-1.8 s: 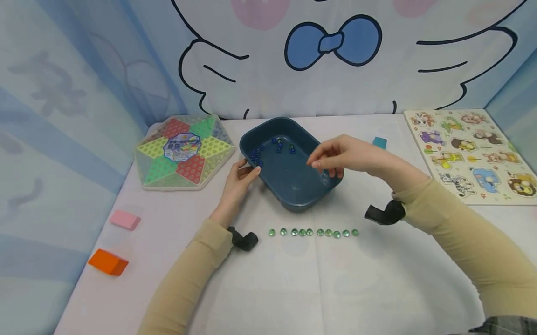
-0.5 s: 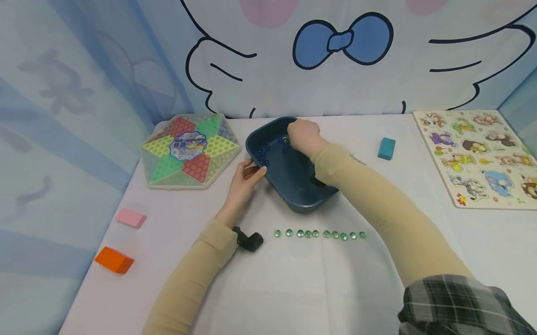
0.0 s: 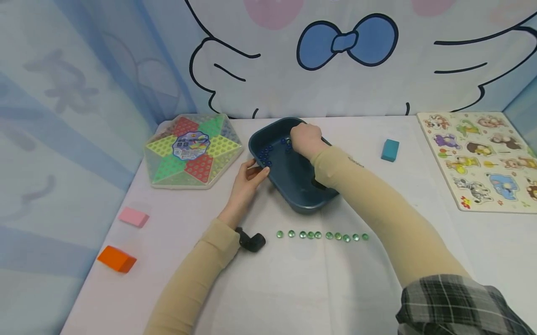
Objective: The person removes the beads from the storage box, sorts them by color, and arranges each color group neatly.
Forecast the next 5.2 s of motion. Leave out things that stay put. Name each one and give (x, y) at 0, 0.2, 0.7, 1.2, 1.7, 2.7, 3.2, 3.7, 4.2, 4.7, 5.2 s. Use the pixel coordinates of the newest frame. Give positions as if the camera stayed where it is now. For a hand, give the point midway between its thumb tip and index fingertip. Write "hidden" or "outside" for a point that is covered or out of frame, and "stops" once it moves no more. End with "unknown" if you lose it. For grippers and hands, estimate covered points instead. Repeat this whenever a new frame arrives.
green glass bead: hidden hidden (289, 139) (321, 138) (377, 190) (380, 235) (376, 237) stops
right hand: (300, 142) (299, 143) (293, 138) (324, 139) (377, 191) (379, 236) (376, 237) (376, 237) (376, 215) (320, 163) (290, 133)

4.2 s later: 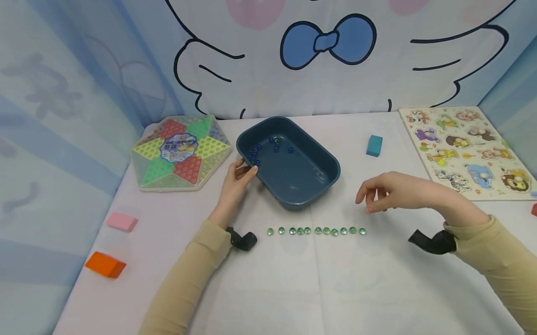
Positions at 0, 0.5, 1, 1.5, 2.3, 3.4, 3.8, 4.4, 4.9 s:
green glass bead: (276, 140) (276, 140) (276, 140) hidden hidden (280, 124) (306, 136) (348, 172) (372, 213)
right hand: (361, 209) (305, 160) (276, 132) (280, 135) (279, 136) (283, 125) (309, 138) (349, 175) (373, 215)

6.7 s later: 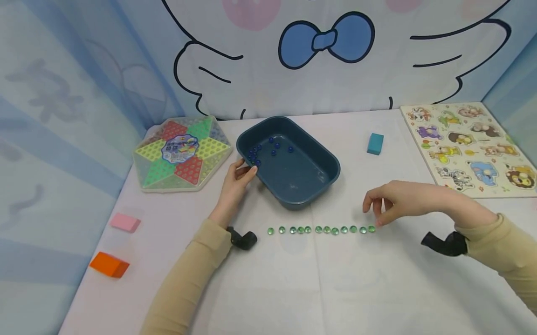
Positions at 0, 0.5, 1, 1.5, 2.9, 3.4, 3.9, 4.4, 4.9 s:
green glass bead: hidden hidden hidden hidden (261, 150) (279, 146) (322, 163) (387, 196) (385, 223)
right hand: (369, 219) (309, 172) (258, 150) (253, 159) (265, 149) (282, 147) (326, 164) (388, 196) (387, 222)

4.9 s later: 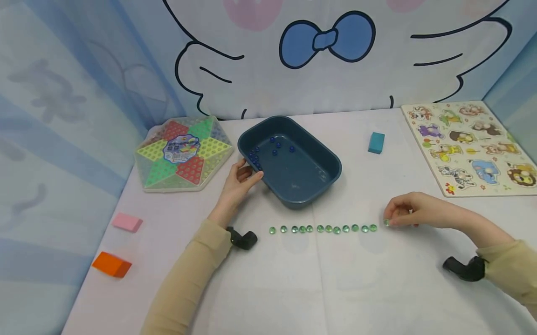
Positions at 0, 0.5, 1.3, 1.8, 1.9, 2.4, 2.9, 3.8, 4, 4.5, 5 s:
blue glass bead: (274, 153) (274, 153) (274, 153) (274, 153) (274, 153) (274, 153) (273, 151) (271, 148) (268, 139) (282, 137) (294, 192)
right hand: (388, 221) (383, 226) (382, 216) (344, 179) (328, 170) (272, 143) (275, 152) (272, 146) (271, 138) (285, 141) (295, 193)

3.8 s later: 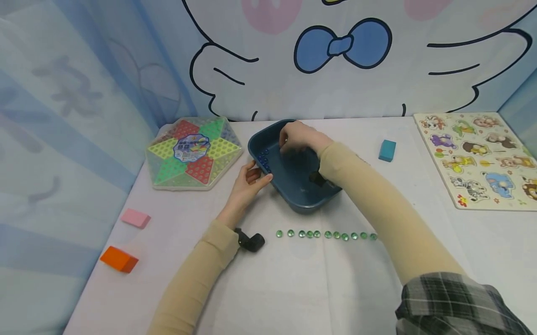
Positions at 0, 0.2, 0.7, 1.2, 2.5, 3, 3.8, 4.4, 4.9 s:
blue glass bead: (281, 151) (279, 142) (294, 141) (305, 197) (280, 251) stops
right hand: (283, 149) (281, 141) (297, 144) (306, 197) (281, 251) (283, 250) (279, 159) (272, 152) (268, 160)

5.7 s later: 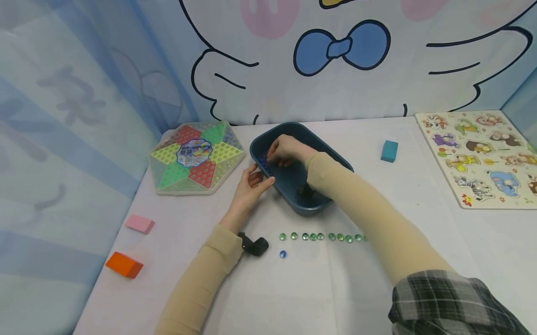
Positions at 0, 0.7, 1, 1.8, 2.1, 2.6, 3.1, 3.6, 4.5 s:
blue glass bead: (268, 161) (278, 143) (291, 162) (304, 240) (296, 252) (290, 253) stops
right hand: (270, 160) (280, 143) (293, 162) (305, 240) (296, 252) (291, 253) (291, 254) (294, 249) (275, 149)

